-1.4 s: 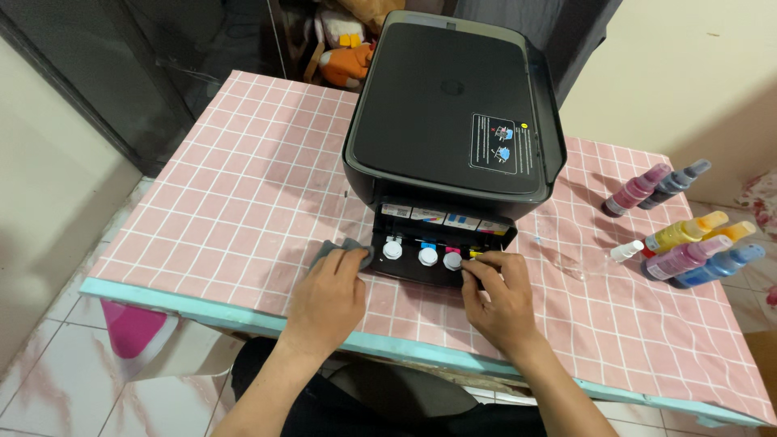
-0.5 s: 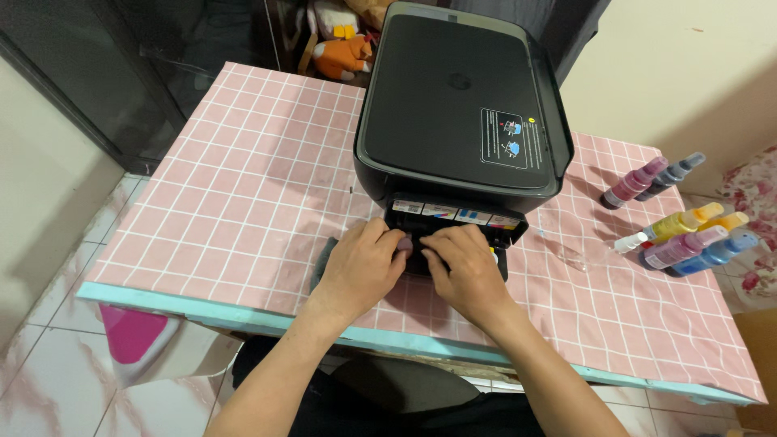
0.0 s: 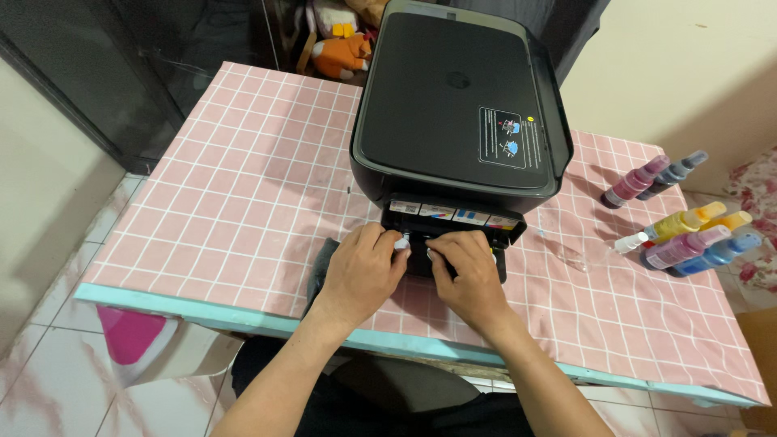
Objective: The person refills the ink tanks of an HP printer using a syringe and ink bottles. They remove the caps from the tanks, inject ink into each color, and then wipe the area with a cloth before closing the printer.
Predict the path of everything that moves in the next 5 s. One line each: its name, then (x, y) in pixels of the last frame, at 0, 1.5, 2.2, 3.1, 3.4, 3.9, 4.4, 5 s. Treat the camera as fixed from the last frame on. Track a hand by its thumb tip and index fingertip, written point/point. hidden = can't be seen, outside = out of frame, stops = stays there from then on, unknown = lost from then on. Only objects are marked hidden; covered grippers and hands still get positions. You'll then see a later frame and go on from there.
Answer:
white ink tank cap: (401, 244) hidden hidden hidden hidden hidden (440, 241) (560, 276)
left hand: (405, 252)/(399, 239) (410, 253)/(394, 240) (403, 250)/(392, 241) (399, 256)/(397, 243) (406, 253)/(389, 245) (408, 253)/(389, 243) (429, 247)/(432, 234) (545, 281)/(543, 273)
right hand: (431, 254)/(430, 243) (428, 260)/(427, 251) (432, 265)/(433, 256) (432, 265)/(431, 258) (433, 261)/(437, 260) (434, 260)/(431, 252) (452, 267)/(457, 248) (556, 291)/(555, 277)

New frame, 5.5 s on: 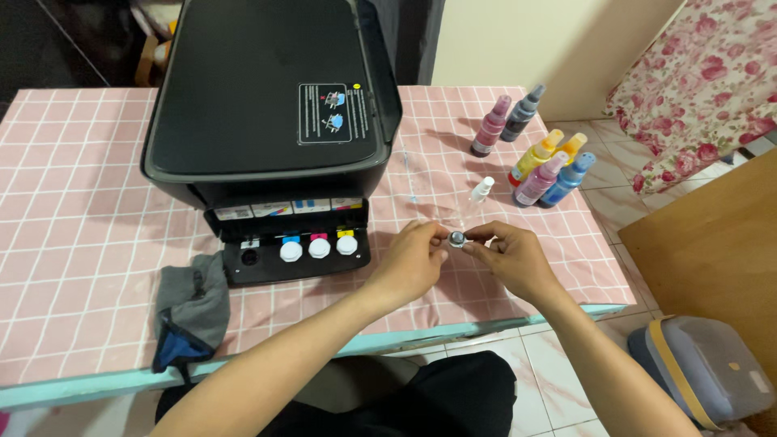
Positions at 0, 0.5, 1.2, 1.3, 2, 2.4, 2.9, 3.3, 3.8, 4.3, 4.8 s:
black ink bottle: (522, 114) (522, 114) (514, 119) (514, 119) (469, 97) (324, 189) (313, 237) (300, 225) (266, 217) (251, 213) (251, 213)
left hand: (445, 251)/(448, 236) (447, 245)/(448, 226) (485, 150)/(477, 135) (486, 148)/(477, 134) (490, 110)/(479, 56) (300, 175)/(286, 152) (246, 246)/(246, 233) (251, 250)/(256, 244) (237, 244)/(241, 226) (245, 233)/(240, 195) (242, 232)/(237, 199)
right hand: (466, 246)/(464, 237) (486, 244)/(484, 231) (537, 102)/(528, 86) (530, 107)/(528, 94) (488, 97)/(488, 63) (358, 235)/(361, 182) (348, 255)/(354, 213) (321, 234)/(323, 192) (267, 229)/(246, 183) (253, 226)/(227, 181) (254, 228)/(226, 183)

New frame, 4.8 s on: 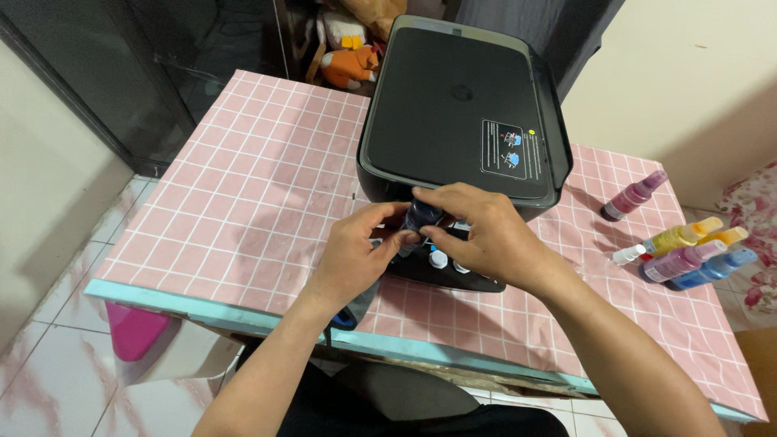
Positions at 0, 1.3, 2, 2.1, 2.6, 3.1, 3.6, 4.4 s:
left hand: (408, 234)/(410, 206) (420, 241)/(413, 208) (418, 241)/(411, 205) (418, 242)/(413, 206) (417, 244)/(413, 209) (417, 242)/(414, 207) (416, 246)/(420, 211) (421, 247)/(418, 219)
right hand: (428, 235)/(416, 192) (426, 238)/(417, 195) (426, 240)/(420, 197) (426, 239)/(420, 198) (428, 240)/(421, 198) (430, 239)/(429, 189) (432, 243)/(437, 196) (430, 244)/(438, 203)

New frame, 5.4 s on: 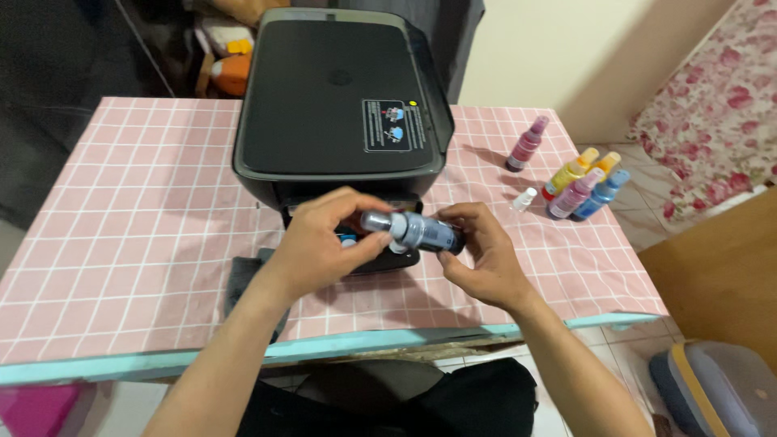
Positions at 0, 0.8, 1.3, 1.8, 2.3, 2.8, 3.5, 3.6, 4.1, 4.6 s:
white ink tank cap: (494, 250) (494, 250) (494, 250) (494, 250) (494, 250) (494, 252) (440, 252) (413, 249) (356, 252) hidden
black ink bottle: (418, 232) (553, 133) (537, 168) (531, 165) (539, 162) stops
gray and blue cloth: (246, 283) (246, 283) (246, 283) (246, 283) (246, 283) (246, 283) (246, 283) (246, 283) (248, 263) (256, 262)
left hand: (389, 242)/(387, 211) (566, 112)/(561, 100) (545, 142)/(539, 137) (547, 143)/(537, 136) (533, 164)/(525, 164) (462, 263)/(459, 250) (401, 285)/(402, 261) (376, 278)/(375, 254) (289, 273)/(280, 249) (280, 274)/(273, 258)
right hand: (441, 254)/(442, 214) (552, 138)/(569, 108) (543, 156)/(552, 140) (539, 160)/(549, 144) (539, 179)/(550, 160) (497, 266)/(490, 240) (445, 265)/(434, 243) (416, 263)/(407, 240) (357, 265)/(354, 243) (370, 310)/(360, 293)

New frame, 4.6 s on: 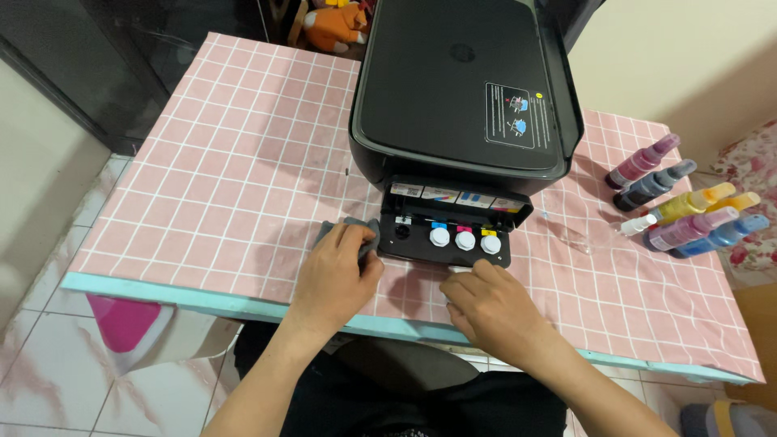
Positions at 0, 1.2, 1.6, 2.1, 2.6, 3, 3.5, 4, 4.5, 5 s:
gray and blue cloth: (348, 235) (337, 247) (333, 234) (337, 235) (347, 249) (384, 218) (336, 223) (334, 220) (337, 219) (383, 230)
left hand: (372, 254)/(367, 235) (401, 230)/(404, 221) (387, 233)/(401, 225) (361, 231)/(375, 224) (354, 212)/(357, 209) (381, 222)/(380, 209) (382, 237)/(397, 219) (383, 238)/(402, 219) (381, 238)/(398, 219) (373, 244)/(388, 226)
right hand: (453, 308)/(445, 289) (466, 266)/(463, 247) (463, 270)/(459, 253) stops

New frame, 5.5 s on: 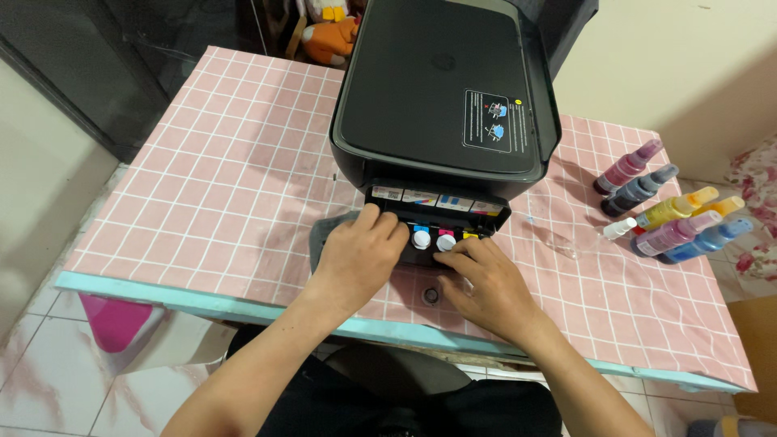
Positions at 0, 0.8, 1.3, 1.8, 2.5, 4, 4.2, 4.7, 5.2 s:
white ink tank cap: (431, 295) (431, 295) (431, 295) (430, 280) (428, 255) (390, 230) stops
gray and blue cloth: (324, 237) (341, 229) (328, 232) (339, 248) (281, 252) stops
left hand: (390, 245)/(396, 236) (352, 255)/(362, 236) (358, 259)/(378, 241) (331, 245)/(340, 227) (403, 266)/(403, 251) (372, 227)/(373, 228) (370, 228)/(371, 231) (373, 234)/(374, 237) (356, 197)/(355, 184)
right hand: (443, 281)/(437, 257) (441, 282)/(438, 256) (441, 283)/(438, 257) (427, 313)/(425, 289) (428, 269)/(428, 241) (404, 237)/(396, 232) (402, 235)/(397, 234) (402, 243)/(402, 241) (516, 222)/(516, 208)

